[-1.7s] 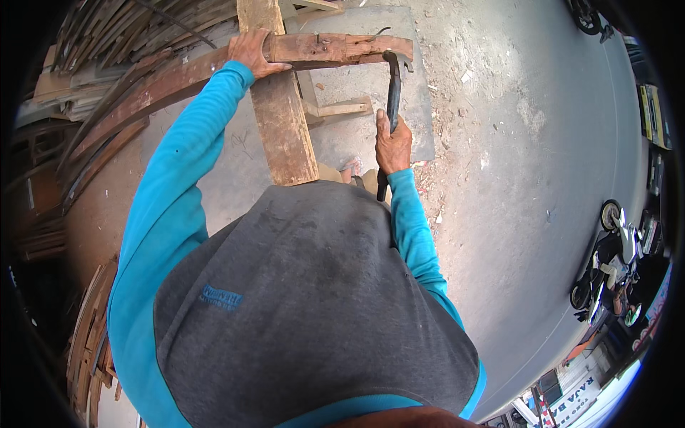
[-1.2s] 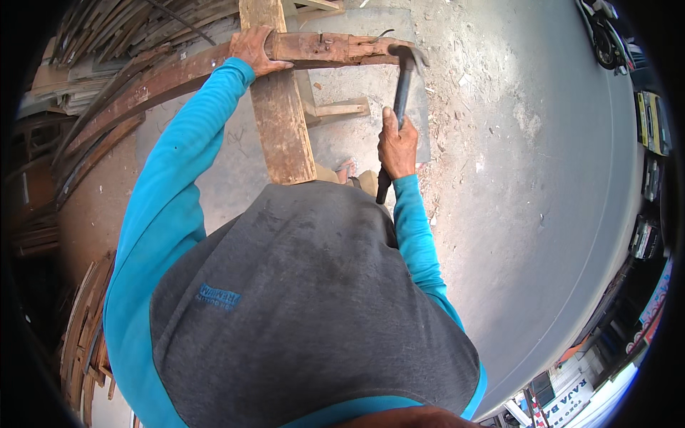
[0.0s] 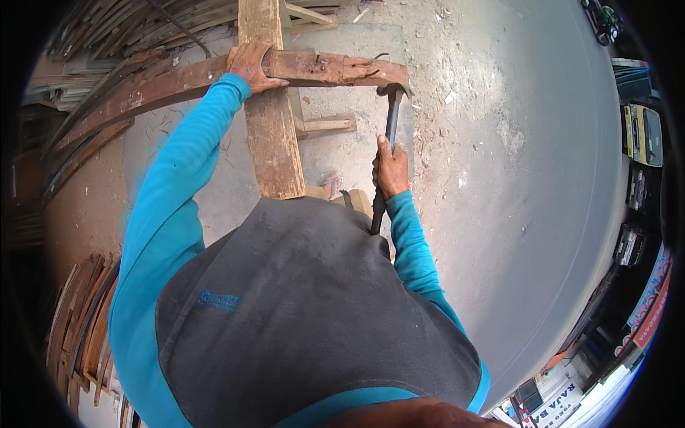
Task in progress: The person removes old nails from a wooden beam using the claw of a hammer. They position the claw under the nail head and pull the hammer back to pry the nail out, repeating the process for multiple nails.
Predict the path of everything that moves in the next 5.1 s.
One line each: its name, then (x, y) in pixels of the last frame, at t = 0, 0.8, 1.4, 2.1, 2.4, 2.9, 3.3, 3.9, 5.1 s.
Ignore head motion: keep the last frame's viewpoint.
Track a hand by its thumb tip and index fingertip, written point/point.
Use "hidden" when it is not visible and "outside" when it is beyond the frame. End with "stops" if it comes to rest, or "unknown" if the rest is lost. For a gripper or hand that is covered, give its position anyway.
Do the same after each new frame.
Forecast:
black claw hammer: (390, 144) (474, 119) (416, 112) (390, 131) (438, 103) (363, 142) (414, 118) (551, 107) (495, 153)
long reddish-brown wooden beam: (209, 74) (211, 75) (192, 82) (193, 85) (211, 75) (207, 76) (215, 73) (209, 79) (198, 80)
right hand: (381, 136)/(381, 156) (433, 116)/(420, 130) (413, 105)/(402, 119) (396, 124)/(392, 141) (427, 114)/(421, 131) (363, 149)/(375, 159) (401, 121)/(407, 132) (521, 99)/(503, 100) (475, 127)/(460, 136)

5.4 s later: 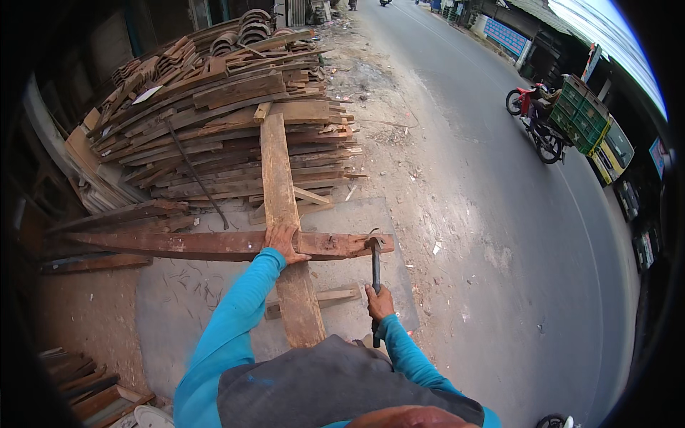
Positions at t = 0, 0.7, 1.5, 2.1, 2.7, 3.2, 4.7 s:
black claw hammer: (377, 284) (400, 268) (417, 228) (428, 217) (431, 219) (438, 226) (424, 224)
long reddish-brown wooden beam: (230, 246) (235, 248) (238, 246) stops
left hand: (307, 258)/(295, 225) (297, 262)/(287, 227) (295, 264)/(284, 229) (296, 264)/(286, 228) (293, 261)/(285, 226) (297, 266)/(288, 231) (381, 251)/(373, 231)
right hand: (368, 284)/(373, 293) (392, 272)/(399, 280) (407, 235)/(411, 239) (414, 224)/(419, 228) (419, 231)/(425, 234) (426, 222)/(428, 233) (435, 202)/(431, 211)

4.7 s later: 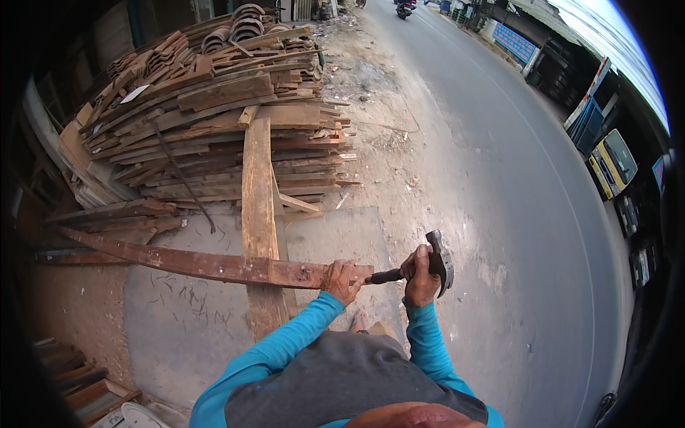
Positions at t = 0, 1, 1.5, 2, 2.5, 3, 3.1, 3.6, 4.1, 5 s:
black claw hammer: (405, 273) (397, 276) (395, 276) (387, 264) (400, 241) (410, 228) (410, 225) (402, 230) (417, 226) (398, 226)
long reddish-brown wooden beam: (214, 267) (232, 266) (230, 268) (229, 268) (231, 269) (239, 269) (241, 270) (243, 272) (244, 273) (248, 276)
right hand: (420, 248)/(415, 257) (434, 262)/(415, 274) (432, 260)/(418, 275) (425, 242)/(410, 256) (432, 198)/(422, 218) (440, 182)/(435, 192) (438, 181)/(434, 190) (420, 192)/(422, 198) (448, 178)/(445, 191) (415, 181)/(413, 187)

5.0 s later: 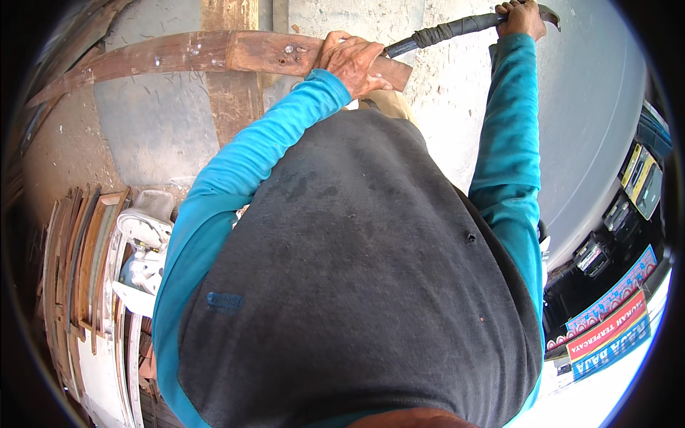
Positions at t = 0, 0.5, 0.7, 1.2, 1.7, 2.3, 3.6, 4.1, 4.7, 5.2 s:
black claw hammer: (471, 24) (450, 17) (440, 19) (439, 14) (497, 32) (454, 7) (447, 17) (464, 20) (486, 63) (488, 88)
long reddish-brown wooden beam: (203, 51) (207, 50) (207, 51) (204, 52) (201, 50) (203, 51) (201, 52) (201, 42) (199, 37) (177, 39)
left hand: (388, 88)/(378, 49) (385, 87)/(375, 49) (384, 89)/(377, 50) (382, 90)/(372, 51) (361, 87)/(355, 42) (383, 88)/(373, 48) (353, 80)/(352, 38) (371, 80)/(356, 42) (379, 77)/(358, 41) (383, 80)/(365, 43)
right hand: outside/(523, 1) outside outside outside (560, 16)/(549, 15) outside outside (522, 3)/(512, 5) (573, 83)/(557, 87) (560, 103)/(544, 107)

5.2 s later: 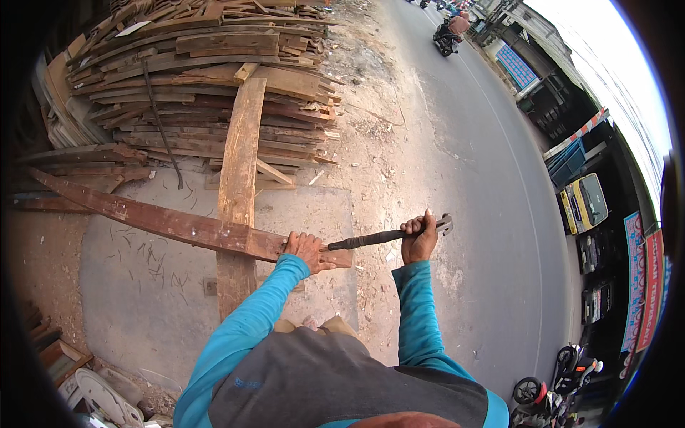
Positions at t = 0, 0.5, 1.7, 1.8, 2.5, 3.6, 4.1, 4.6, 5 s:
black claw hammer: (391, 235) (383, 247) (375, 269) (374, 270) (337, 295) (339, 301) (307, 305) (324, 308) (325, 306)
long reddish-brown wooden beam: (193, 228) (180, 229) (200, 229) (200, 229) (205, 227) (212, 235) (191, 227) stops
left hand: (333, 268)/(315, 247) (322, 268)/(307, 245) (316, 266)/(308, 244) (317, 266)/(308, 244) (320, 265)/(313, 243) (310, 264)/(318, 233) (246, 260)/(250, 216) (250, 249)/(253, 217) (251, 251)/(254, 219)
right hand: (430, 212)/(425, 223) (418, 227)/(414, 239) (414, 263)/(402, 273) (414, 265)/(402, 274) (360, 298)/(353, 301) (328, 305)/(331, 306) (298, 309)/(302, 315) (315, 304)/(309, 313) (314, 304)/(312, 309)

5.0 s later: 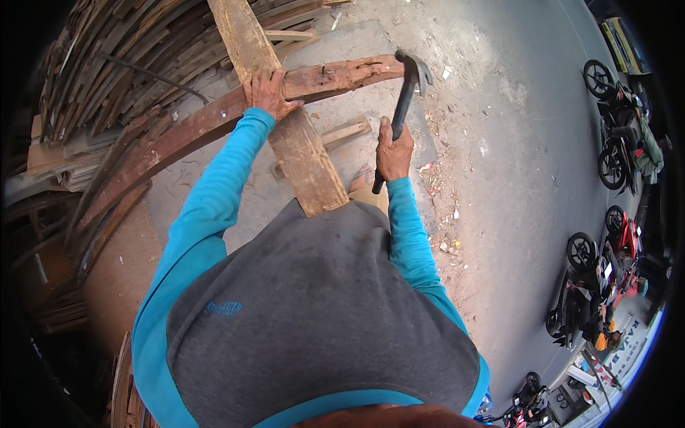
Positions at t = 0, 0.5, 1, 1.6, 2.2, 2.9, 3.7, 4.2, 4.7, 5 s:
black claw hammer: (398, 120) (389, 119) (402, 120) (444, 124) (432, 139) (414, 69) (394, 93) (401, 103) (401, 106) (396, 109)
long reddish-brown wooden beam: (222, 113) (219, 112) (220, 114) (217, 119) (221, 116) (242, 106) (237, 108) (249, 99) stops
left hand: (297, 102)/(284, 70) (297, 101)/(284, 69) (294, 100)/(282, 68) (294, 104)/(279, 72) (315, 107)/(300, 77) (374, 88)/(376, 61) (383, 86)/(372, 64) (380, 78)/(380, 55) (378, 84)/(370, 56) (377, 84)/(373, 58)
right hand: (384, 120)/(385, 129) (389, 118)/(387, 132) (385, 121)/(386, 135) (431, 133)/(437, 123) (422, 137)/(433, 126) (424, 55)/(429, 64) (363, 108)/(378, 98) (364, 125)/(383, 115) (379, 121)/(392, 118) (364, 120)/(380, 115)

